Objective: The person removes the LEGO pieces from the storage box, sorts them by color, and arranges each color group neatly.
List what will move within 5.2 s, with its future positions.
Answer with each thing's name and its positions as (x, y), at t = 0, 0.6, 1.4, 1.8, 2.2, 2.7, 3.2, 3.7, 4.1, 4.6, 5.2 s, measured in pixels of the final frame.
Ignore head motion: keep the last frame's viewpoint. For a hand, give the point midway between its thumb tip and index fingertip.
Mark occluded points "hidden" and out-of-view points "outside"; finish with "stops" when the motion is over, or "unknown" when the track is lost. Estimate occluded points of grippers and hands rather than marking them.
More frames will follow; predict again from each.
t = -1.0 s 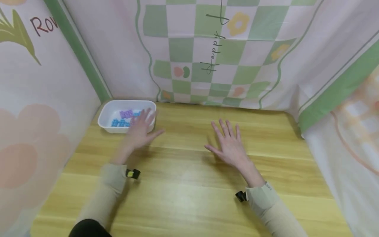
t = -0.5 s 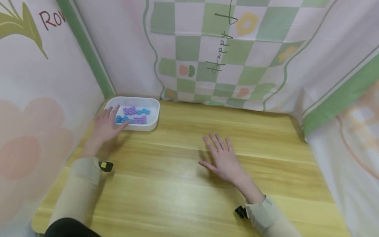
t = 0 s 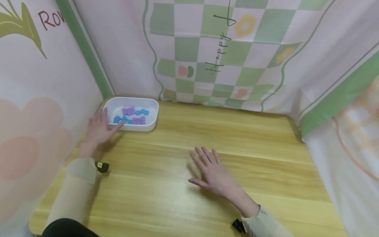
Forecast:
white plastic storage box: (130, 114) (131, 114) (132, 114) (134, 117) (139, 123) (146, 128) (150, 134) (154, 139) (154, 141) stops
left hand: (121, 114) (121, 109) (120, 114) (122, 117) (127, 122) (132, 129) (136, 134) (139, 139) unknown
right hand: (197, 165) (196, 170) (193, 177) (195, 177) (193, 177) (192, 175) (191, 174) (191, 174) (190, 171) (184, 147) (162, 137)

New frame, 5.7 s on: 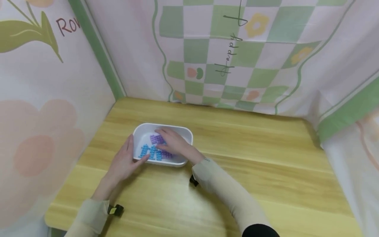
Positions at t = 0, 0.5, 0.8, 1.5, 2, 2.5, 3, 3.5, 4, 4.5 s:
purple LEGO brick: (153, 140) (153, 139) (153, 138) (152, 138) (156, 142) (168, 147) (187, 147) (206, 148) (210, 151) (213, 145)
right hand: (163, 138) (159, 138) (160, 139) (157, 140) (162, 142) (174, 149) (193, 148) (213, 149) (218, 151) (220, 145)

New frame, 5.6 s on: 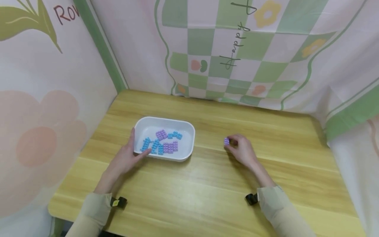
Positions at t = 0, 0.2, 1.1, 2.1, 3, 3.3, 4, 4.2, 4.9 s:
purple LEGO brick: (175, 147) (175, 147) (175, 147) (175, 146) (176, 146) (177, 146) (201, 142) (208, 142) (235, 144)
right hand: (234, 142) (235, 141) (202, 135) (183, 148) (184, 148) (183, 147) (207, 142) (215, 143) (242, 144)

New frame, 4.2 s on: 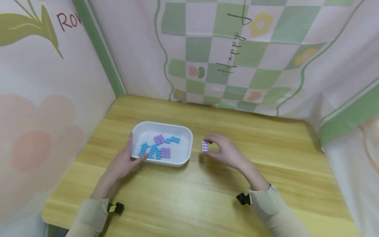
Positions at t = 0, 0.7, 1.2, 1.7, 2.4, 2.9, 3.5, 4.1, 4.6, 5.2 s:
purple LEGO brick: (205, 146) (231, 148) stops
right hand: (212, 147) (239, 148) (239, 149) (238, 148) (225, 137) (190, 143) (177, 151) (176, 153) (176, 156) (176, 152)

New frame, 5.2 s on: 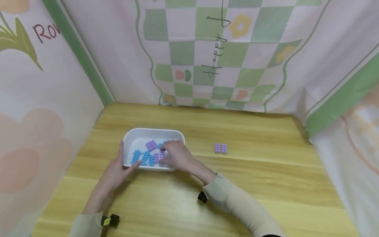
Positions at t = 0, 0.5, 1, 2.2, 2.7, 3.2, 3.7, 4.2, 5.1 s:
purple LEGO brick: (162, 155) (168, 155) (180, 153) (229, 150) stops
right hand: (168, 156) (174, 156) (186, 154) (237, 149) (236, 149) (234, 146) (215, 142) (192, 143) (167, 150)

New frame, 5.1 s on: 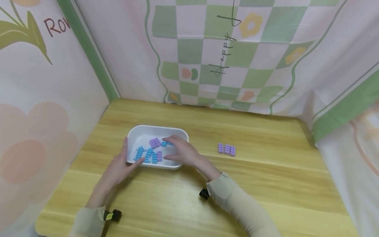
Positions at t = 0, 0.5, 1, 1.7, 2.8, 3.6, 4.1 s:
purple LEGO brick: (159, 156) (159, 156) (160, 154) (159, 152) (161, 151) (163, 149) (167, 139)
right hand: (172, 148) (168, 150) (168, 154) (167, 153) (168, 149) (168, 149) (173, 139)

